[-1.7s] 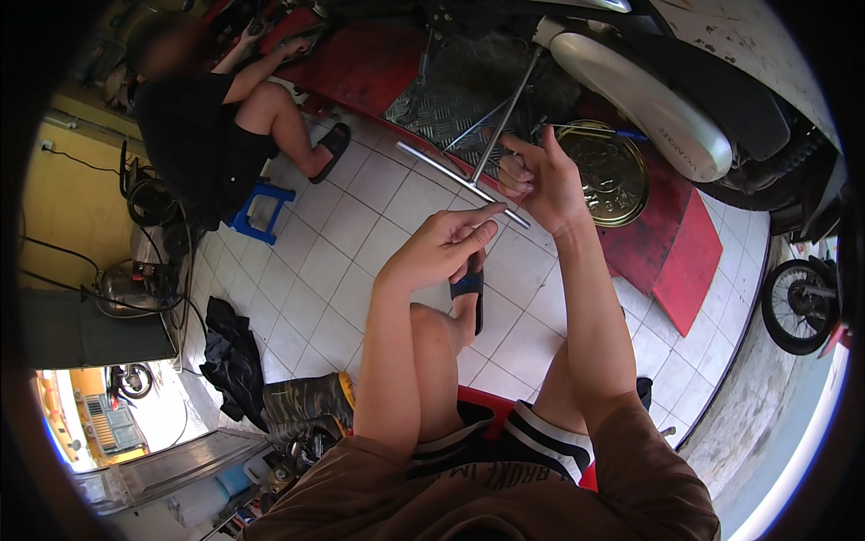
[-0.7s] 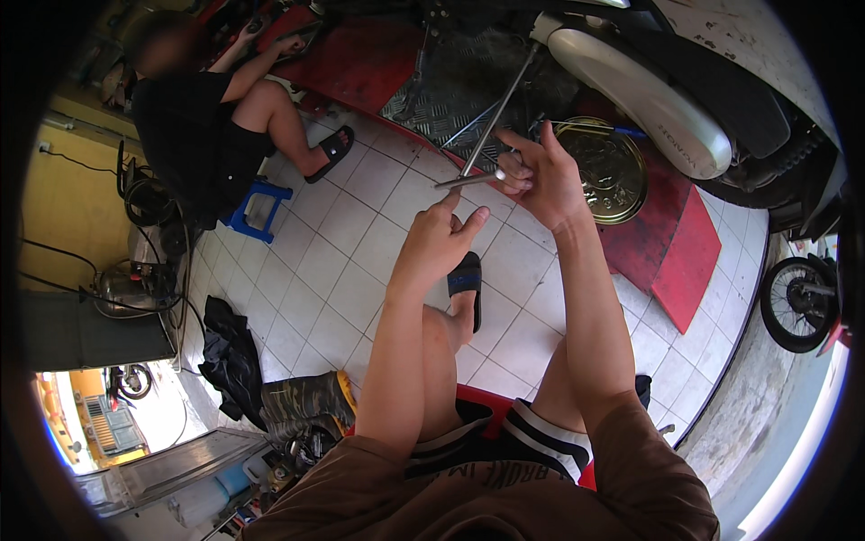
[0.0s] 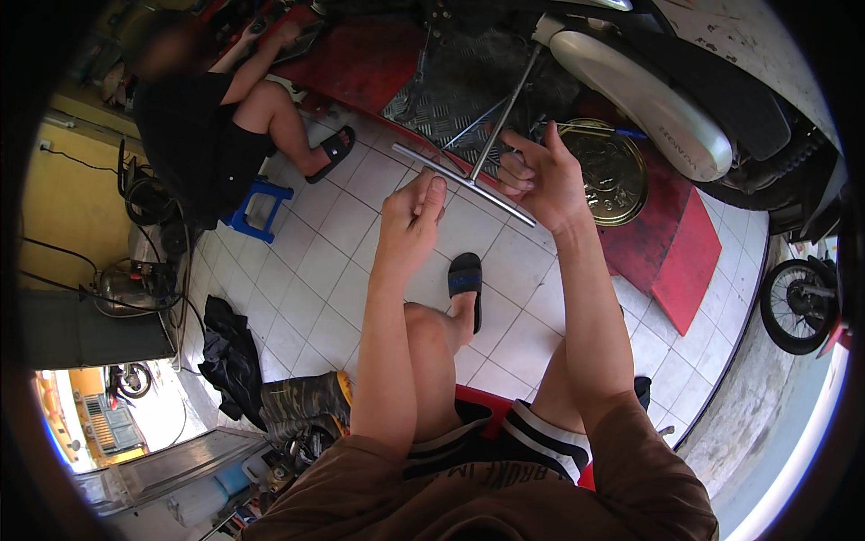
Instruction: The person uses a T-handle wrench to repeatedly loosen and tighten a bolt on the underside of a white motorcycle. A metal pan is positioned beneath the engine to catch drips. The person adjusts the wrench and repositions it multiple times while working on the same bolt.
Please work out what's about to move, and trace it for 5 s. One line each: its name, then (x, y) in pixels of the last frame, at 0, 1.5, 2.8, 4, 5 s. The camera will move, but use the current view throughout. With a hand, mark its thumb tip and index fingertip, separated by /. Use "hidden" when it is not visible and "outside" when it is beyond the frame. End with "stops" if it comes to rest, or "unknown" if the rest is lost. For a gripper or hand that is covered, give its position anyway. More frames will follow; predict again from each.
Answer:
metal T-handle wrench: (499, 128) (521, 185) (666, 266) (662, 250) (685, 265)
left hand: (441, 178)/(441, 195) (536, 306)/(533, 281) (619, 205)/(629, 199) (604, 171)/(607, 170) (668, 201)/(676, 175)
right hand: (554, 119)/(490, 133) (513, 188)/(520, 207) (675, 272)/(668, 282) (678, 275)/(676, 271) (690, 297)/(684, 305)

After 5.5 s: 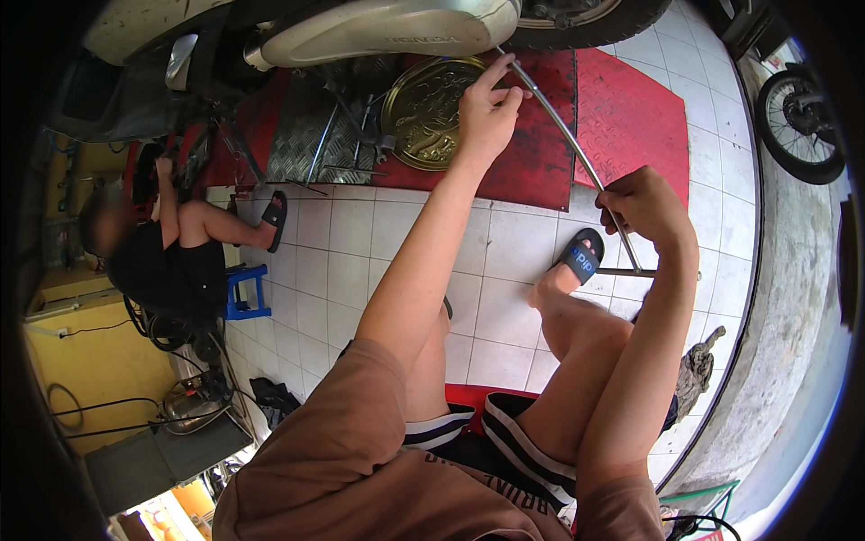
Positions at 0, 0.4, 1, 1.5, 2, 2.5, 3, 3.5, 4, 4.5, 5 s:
metal T-handle wrench: (581, 157) (564, 160) (500, 170) (486, 157) (473, 161) (460, 155) (456, 165) (452, 164) (453, 163) (457, 161) (461, 163)
left hand: (518, 91)/(510, 55) (514, 86)/(505, 53) (445, 127)/(453, 117) (350, 276)/(347, 263) (472, 294)/(468, 251) (381, 248)/(406, 246) (476, 318)/(465, 275) (445, 314)/(420, 265) (456, 314)/(425, 256) (447, 325)/(424, 266) (460, 318)/(426, 262)
right hand: (606, 197)/(608, 212) (584, 202)/(587, 218) (497, 179)/(490, 198) (485, 166)/(475, 173) (471, 149)/(459, 164) (453, 145)/(439, 169) (427, 209)/(447, 217) (427, 196)/(439, 206) (430, 190)/(442, 200) (435, 181)/(446, 189) (441, 181)/(458, 186)

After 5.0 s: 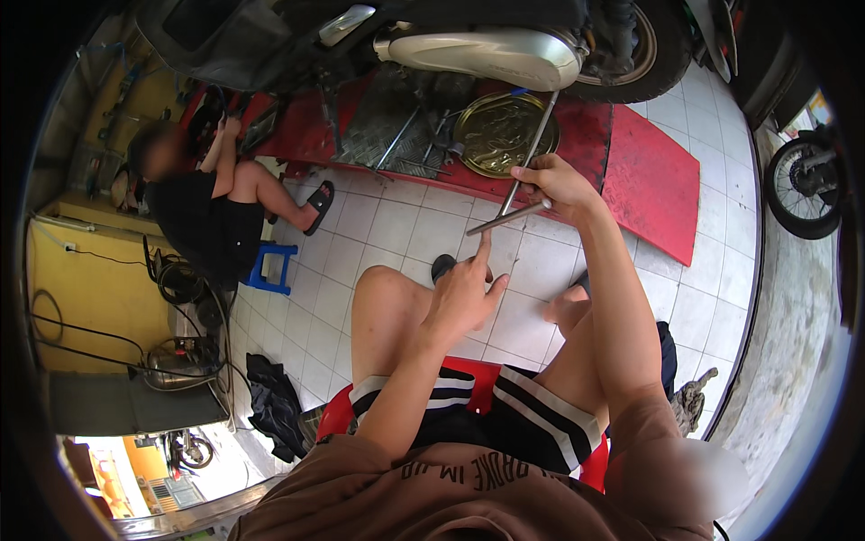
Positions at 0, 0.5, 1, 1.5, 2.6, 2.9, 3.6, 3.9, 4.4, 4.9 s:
metal T-handle wrench: (527, 160) (528, 162) (532, 161) (532, 161) (527, 169) (533, 169) (537, 178) (521, 182) (493, 142) (492, 139)
left hand: (505, 278)/(487, 229) (507, 270)/(490, 220) (512, 256)/(482, 211) (522, 253)/(507, 207) (518, 240)/(528, 251) (534, 226)/(527, 206) (541, 244)/(544, 236) (521, 233)/(530, 224) (492, 174)/(494, 167) (492, 165)/(495, 168)
right hand: (510, 170)/(521, 177) (510, 172)/(524, 175) (516, 169)/(525, 171) (521, 167)/(530, 172) (528, 161)/(541, 168) (535, 156)/(541, 165) (535, 167)/(539, 180) (518, 180)/(525, 192) (528, 164)/(531, 174) (536, 167)/(540, 170)

